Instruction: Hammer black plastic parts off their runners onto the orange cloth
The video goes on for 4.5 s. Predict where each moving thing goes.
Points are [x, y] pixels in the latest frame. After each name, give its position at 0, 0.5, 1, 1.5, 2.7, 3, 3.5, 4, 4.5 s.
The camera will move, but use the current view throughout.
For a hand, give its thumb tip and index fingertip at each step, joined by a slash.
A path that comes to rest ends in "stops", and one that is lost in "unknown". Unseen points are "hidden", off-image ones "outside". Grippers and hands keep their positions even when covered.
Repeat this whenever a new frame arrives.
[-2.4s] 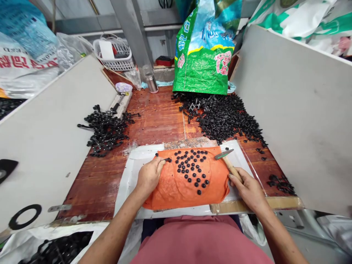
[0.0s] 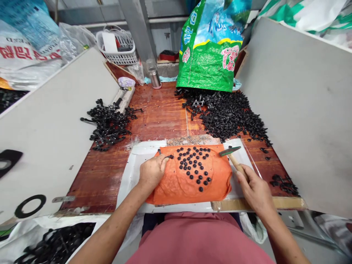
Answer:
small hammer with wooden handle: [238, 166] [194, 160] [187, 160] [194, 158] [208, 163] [200, 159] [195, 156] [209, 159] [206, 162]
black branched plastic piece: [166, 156] [166, 156] [165, 156] [162, 157] [173, 167] stops
left hand: [166, 159]/[165, 162] [166, 158]/[165, 162] [166, 159]/[166, 161] [159, 154]/[160, 157] [175, 159]/[173, 168] [175, 160]/[171, 170] [175, 160]/[170, 170] [173, 158]/[172, 168] [174, 160]/[169, 170]
right hand: [236, 172]/[233, 167] [197, 164]/[189, 151] [197, 167]/[184, 153] [200, 164]/[192, 151] [214, 169]/[207, 156] [204, 166]/[196, 152] [200, 163]/[192, 148] [213, 164]/[208, 149] [210, 167]/[203, 154]

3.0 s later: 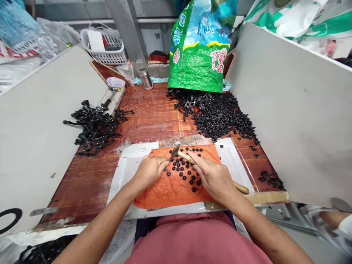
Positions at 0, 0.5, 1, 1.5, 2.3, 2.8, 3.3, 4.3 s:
small hammer with wooden handle: [192, 160] [187, 157] [201, 159] [198, 163] [189, 161] [194, 151] [210, 159] [190, 149]
black branched plastic piece: [166, 169] [166, 170] [166, 168] [166, 170] [167, 169] [163, 165] [166, 157] [166, 160]
left hand: [168, 161]/[164, 172] [167, 161]/[163, 172] [166, 160]/[165, 170] [167, 161]/[161, 172] [166, 162]/[163, 172] [161, 158]/[160, 167] [166, 151]/[161, 160] [167, 153]/[164, 161]
right hand: [196, 166]/[188, 152] [193, 164]/[184, 149] [205, 164]/[200, 149] [202, 168]/[195, 154] [193, 166]/[185, 152] [197, 157]/[191, 146] [212, 165]/[206, 152] [192, 155]/[186, 142]

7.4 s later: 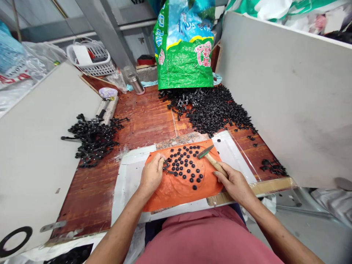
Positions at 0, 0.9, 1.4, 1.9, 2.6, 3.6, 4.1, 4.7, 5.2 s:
small hammer with wooden handle: [216, 166] [186, 162] [186, 161] [182, 172] [207, 166] [217, 164] stops
black branched plastic piece: [168, 168] [169, 169] [169, 167] [176, 193] [159, 185] [157, 172] hidden hidden hidden
black branched plastic piece: hidden hidden hidden hidden hidden hidden hidden [189, 114] [172, 143]
left hand: [163, 159]/[165, 162] [162, 159]/[163, 160] [162, 158]/[163, 159] [171, 176]/[168, 169] [160, 175]/[161, 173] [156, 168]/[153, 151] unknown
right hand: [215, 171]/[211, 166] [192, 166]/[181, 154] [188, 165]/[180, 154] [181, 183]/[185, 183] [202, 176]/[196, 165] [215, 172]/[212, 165] [214, 173]/[208, 166] [216, 175]/[208, 167] [215, 172]/[209, 165]

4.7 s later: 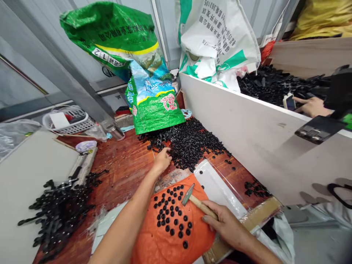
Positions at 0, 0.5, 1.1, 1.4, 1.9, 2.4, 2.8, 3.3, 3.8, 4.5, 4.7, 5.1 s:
small hammer with wooden handle: [202, 207] [202, 206] [201, 205] [202, 206] [203, 206] [177, 221] [176, 220] [172, 221] [173, 216] [157, 227] [156, 226] [158, 218]
black branched plastic piece: [168, 152] [148, 198] [143, 241] [153, 241] [157, 239] [158, 238] [159, 238] [160, 237] [155, 238] outside outside outside
left hand: [174, 157]/[172, 151] [151, 198]/[157, 192] [141, 227]/[146, 226] [147, 226]/[151, 229] [149, 228]/[154, 228] [149, 226]/[152, 224] [149, 225]/[152, 226] [149, 226]/[151, 225] [145, 227]/[150, 227] outside outside outside
right hand: [204, 219]/[195, 210] [202, 216]/[196, 206] [201, 217]/[198, 202] [202, 216]/[198, 204] [202, 216]/[198, 204] [187, 226]/[175, 213] [182, 228]/[169, 213] [183, 227]/[167, 214] [178, 225]/[168, 209] [158, 225]/[163, 224] [158, 223]/[163, 224] [157, 219]/[165, 218]

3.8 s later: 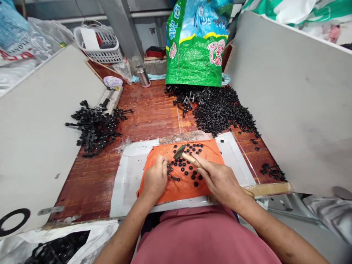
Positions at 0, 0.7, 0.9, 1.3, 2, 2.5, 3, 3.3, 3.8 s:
small hammer with wooden handle: [195, 162] [174, 166] [173, 165] [177, 161] [175, 151] [229, 161] [229, 161] [230, 161] [205, 162]
black branched plastic piece: [171, 172] [137, 192] [131, 193] [131, 192] [144, 178] [163, 165] [166, 166] stops
left hand: [165, 162]/[168, 164] [134, 182]/[138, 183] [128, 182]/[132, 183] [128, 182]/[131, 182] [144, 170]/[143, 170] [160, 158]/[162, 159] [163, 160]/[164, 160] stops
right hand: [199, 169]/[190, 156] [176, 165]/[178, 166] [176, 163]/[179, 166] [177, 161]/[182, 163] [176, 154]/[176, 149] [227, 166]/[224, 161] [228, 166]/[224, 160] [227, 166]/[224, 161] [211, 168]/[204, 157]

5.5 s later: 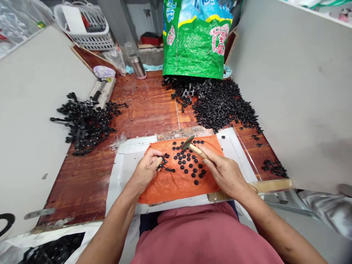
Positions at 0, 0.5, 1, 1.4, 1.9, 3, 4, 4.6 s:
small hammer with wooden handle: [202, 153] [194, 157] [184, 157] [184, 153] [193, 148] [183, 162] [180, 164] [174, 170]
black branched plastic piece: [164, 164] [166, 165] [166, 165] [166, 165] [161, 164] [163, 182] [165, 183] [170, 197]
left hand: [164, 157]/[162, 156] [164, 160]/[162, 158] [164, 160]/[163, 158] [164, 160]/[163, 158] [162, 157]/[160, 157] [166, 178]/[168, 177] [166, 179]/[168, 177] [172, 184]/[169, 187]
right hand: [206, 160]/[197, 146] [199, 162]/[191, 150] [190, 162]/[181, 149] [189, 162]/[180, 149] [198, 155]/[190, 144] [173, 176]/[177, 175] [172, 179]/[176, 178] [175, 183]/[175, 185]

